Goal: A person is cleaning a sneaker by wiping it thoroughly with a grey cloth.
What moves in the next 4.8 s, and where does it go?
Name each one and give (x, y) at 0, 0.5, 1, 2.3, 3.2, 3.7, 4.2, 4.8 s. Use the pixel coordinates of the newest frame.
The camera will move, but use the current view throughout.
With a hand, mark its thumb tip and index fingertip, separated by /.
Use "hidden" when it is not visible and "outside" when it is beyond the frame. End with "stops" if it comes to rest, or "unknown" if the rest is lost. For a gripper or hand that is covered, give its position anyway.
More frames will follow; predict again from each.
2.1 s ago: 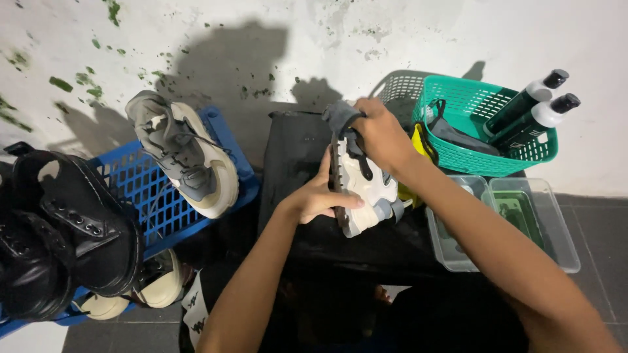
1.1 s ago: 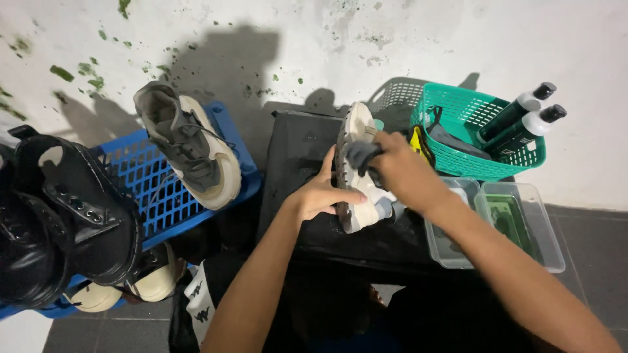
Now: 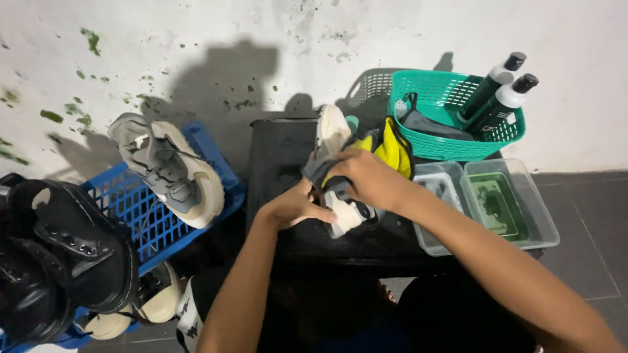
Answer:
grey and cream sneaker: (339, 172) (346, 172) (343, 168) (321, 165) (308, 156) (330, 166) (347, 181) hidden
grey and yellow cloth: (334, 169) (357, 239) (336, 191) (351, 200) (381, 180) (384, 156) (382, 127) (388, 127)
left hand: (346, 225)/(321, 169) (339, 160)/(318, 148) (335, 157)/(314, 151) (325, 164)/(316, 158) (302, 143)/(297, 149) (297, 144)/(332, 146) (314, 150)/(344, 155) unknown
right hand: (345, 189)/(329, 183) (363, 242)/(333, 247) (350, 212)/(332, 196) (360, 218)/(348, 192) (376, 184)/(390, 171) (377, 175)/(373, 157) (379, 137)/(377, 123) (386, 139)/(385, 129)

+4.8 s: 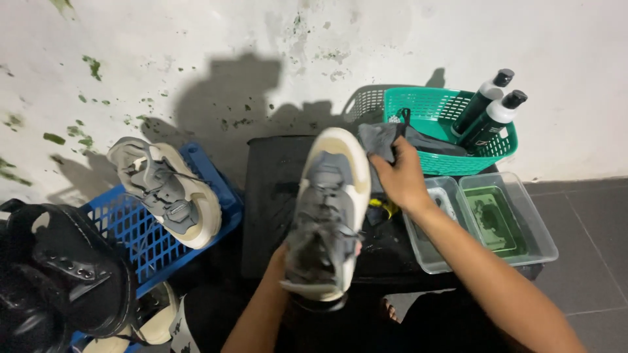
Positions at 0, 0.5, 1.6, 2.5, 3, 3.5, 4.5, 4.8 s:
grey and cream sneaker: hidden hidden (335, 226) (342, 203) (337, 215) (336, 212) (334, 198) (317, 187)
grey and yellow cloth: (379, 147) (382, 151) (327, 181) (328, 206) (327, 196) (360, 135) (372, 152) (361, 164)
right hand: (377, 159)/(376, 149) (377, 160)/(380, 147) (347, 201)/(322, 192) (337, 235)/(323, 232) (348, 220)/(338, 210) (376, 140)/(372, 123) (358, 152)/(363, 149) (347, 174)/(351, 167)

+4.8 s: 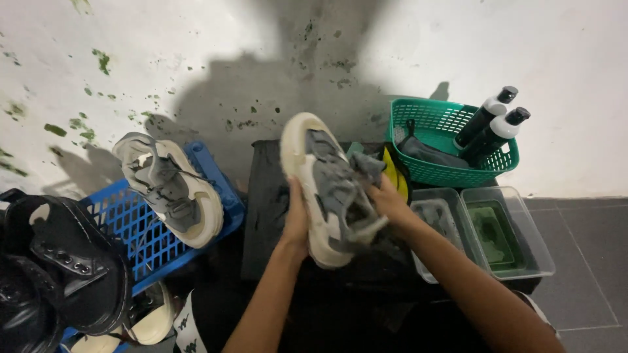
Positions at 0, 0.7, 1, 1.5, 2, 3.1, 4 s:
grey and cream sneaker: (326, 188) (287, 181) (290, 182) (280, 182) (291, 186) stops
grey and yellow cloth: (368, 169) (376, 198) (387, 175) (338, 209) (361, 192) (401, 169) (383, 184)
left hand: (295, 161)/(317, 175) (257, 162)/(275, 167) (264, 167)/(280, 171) (256, 166)/(269, 178) (271, 179)/(279, 194) (261, 167)/(282, 174) (254, 165)/(278, 167)
right hand: (354, 178)/(357, 172) (382, 174)/(378, 177) (380, 189)/(374, 167) (343, 232)/(331, 219) (358, 204)/(362, 201) (394, 172)/(397, 173) (385, 182)/(393, 180)

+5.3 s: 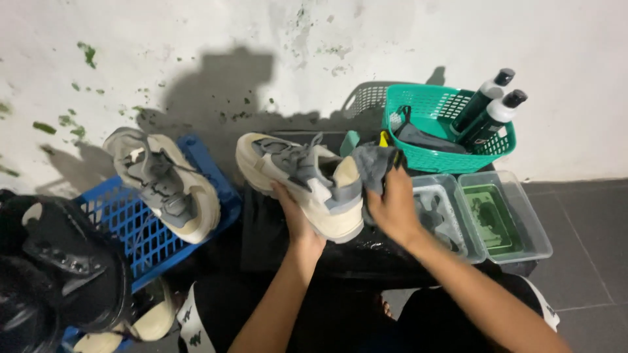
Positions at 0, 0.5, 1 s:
grey and yellow cloth: (377, 167) (370, 172) (395, 167)
left hand: (268, 162)/(293, 165) (303, 168)/(306, 175) (277, 172)/(300, 177)
right hand: (373, 178)/(368, 164) (374, 191)/(370, 178) (383, 184)/(389, 178)

